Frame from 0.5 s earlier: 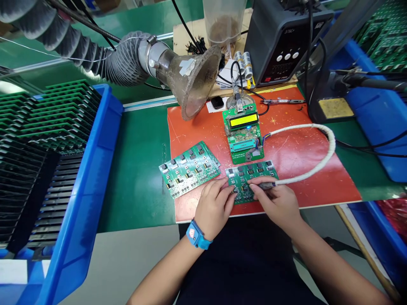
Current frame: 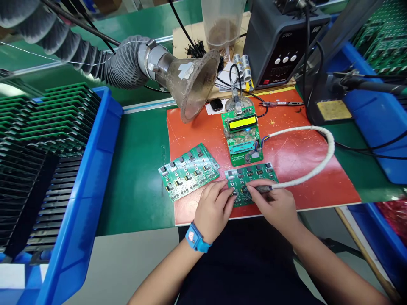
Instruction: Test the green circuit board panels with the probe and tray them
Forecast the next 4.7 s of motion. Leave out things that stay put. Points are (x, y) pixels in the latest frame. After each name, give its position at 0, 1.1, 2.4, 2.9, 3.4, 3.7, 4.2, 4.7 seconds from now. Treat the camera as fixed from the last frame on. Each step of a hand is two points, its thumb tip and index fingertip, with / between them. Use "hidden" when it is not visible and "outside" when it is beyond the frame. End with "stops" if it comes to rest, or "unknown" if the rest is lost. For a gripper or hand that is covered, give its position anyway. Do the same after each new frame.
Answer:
test probe with white-wrapped cable: (265, 188) (266, 188) (267, 188) (268, 188) (257, 189) stops
left hand: (233, 196)/(234, 189) (235, 198)/(234, 187) (241, 203)/(233, 189) stops
right hand: (251, 186)/(249, 188) (251, 186)/(249, 188) (252, 186)/(250, 188) (251, 186)/(250, 187) (241, 189)/(238, 189) stops

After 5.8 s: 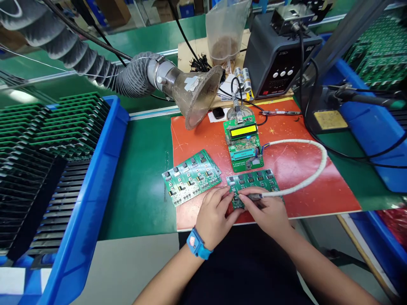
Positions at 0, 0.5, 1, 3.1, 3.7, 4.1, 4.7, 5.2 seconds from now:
single green circuit board panel: (254, 190) (255, 190) (256, 190) (193, 180) hidden hidden hidden hidden
stack of green circuit board panels: (192, 177) (192, 177) (192, 177) (194, 182) (188, 191) (195, 197) (195, 201) (194, 202)
left hand: (241, 208)/(235, 194) (240, 208)/(235, 194) (234, 207)/(232, 186) (178, 190)/(180, 175) (172, 214)/(148, 191) (184, 215)/(149, 193) (189, 209)/(190, 192) (189, 205)/(192, 192)
right hand: (243, 195)/(241, 195) (242, 195)/(239, 196) (243, 195)/(239, 196) (204, 172)/(203, 158) (204, 192)/(209, 165) (205, 199)/(211, 175) (215, 180)/(202, 179) (195, 181)/(199, 178)

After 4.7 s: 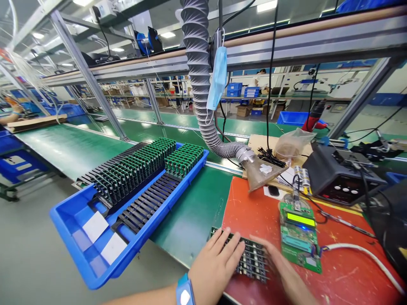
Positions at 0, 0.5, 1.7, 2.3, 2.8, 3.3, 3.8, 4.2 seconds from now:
stack of green circuit board panels: (243, 257) (242, 257) (120, 206) (162, 185) (160, 189) (161, 186) (158, 190) (162, 187)
left hand: (237, 261)/(244, 244) (239, 257)/(244, 245) (100, 207)/(118, 196) (149, 186)/(163, 179) (145, 190)/(161, 182) (146, 190)/(162, 176) (142, 191)/(156, 185) (146, 187)/(161, 177)
right hand: (269, 248)/(249, 240) (250, 237)/(249, 237) (182, 174)/(182, 176) (180, 173)/(184, 174) (182, 173)/(185, 175) (168, 179)/(171, 186) (178, 172)/(180, 179) (169, 182)/(169, 188)

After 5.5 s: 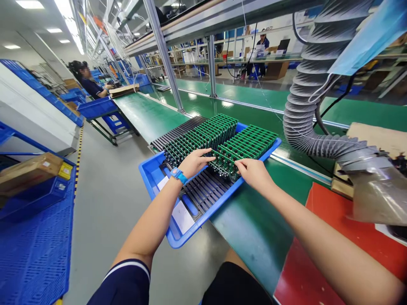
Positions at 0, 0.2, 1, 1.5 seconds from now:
left hand: (205, 161)/(215, 159) (203, 163)/(212, 164) (207, 160)/(211, 157) (214, 163)/(219, 156)
right hand: (235, 164)/(231, 170) (239, 162)/(235, 169) (242, 165)/(240, 172) (230, 171)/(232, 172)

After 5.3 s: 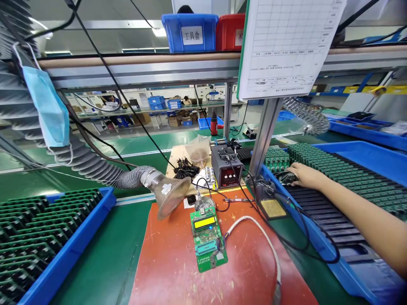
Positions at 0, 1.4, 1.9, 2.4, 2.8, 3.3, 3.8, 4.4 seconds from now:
test probe with white-wrapped cable: (277, 293) (277, 293) (277, 293) (277, 293) (276, 294) outside outside outside
stack of green circuit board panels: (287, 178) (225, 298) outside outside outside outside stops

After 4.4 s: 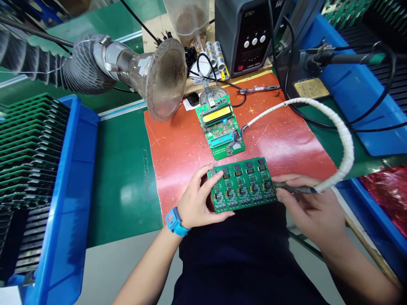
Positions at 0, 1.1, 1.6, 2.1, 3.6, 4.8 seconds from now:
test probe with white-wrapped cable: (300, 189) (303, 190) (301, 190) (301, 191) (284, 193) (286, 194)
left hand: (233, 214)/(225, 172) (234, 217)/(224, 173) (234, 219)/(221, 190) (234, 219)/(216, 196) (233, 216)/(215, 191) (234, 218)/(215, 189)
right hand: (278, 192)/(285, 186) (277, 192)/(287, 187) (277, 193)/(289, 189) (275, 191)/(285, 188) (265, 193)/(268, 190) (266, 193)/(268, 190)

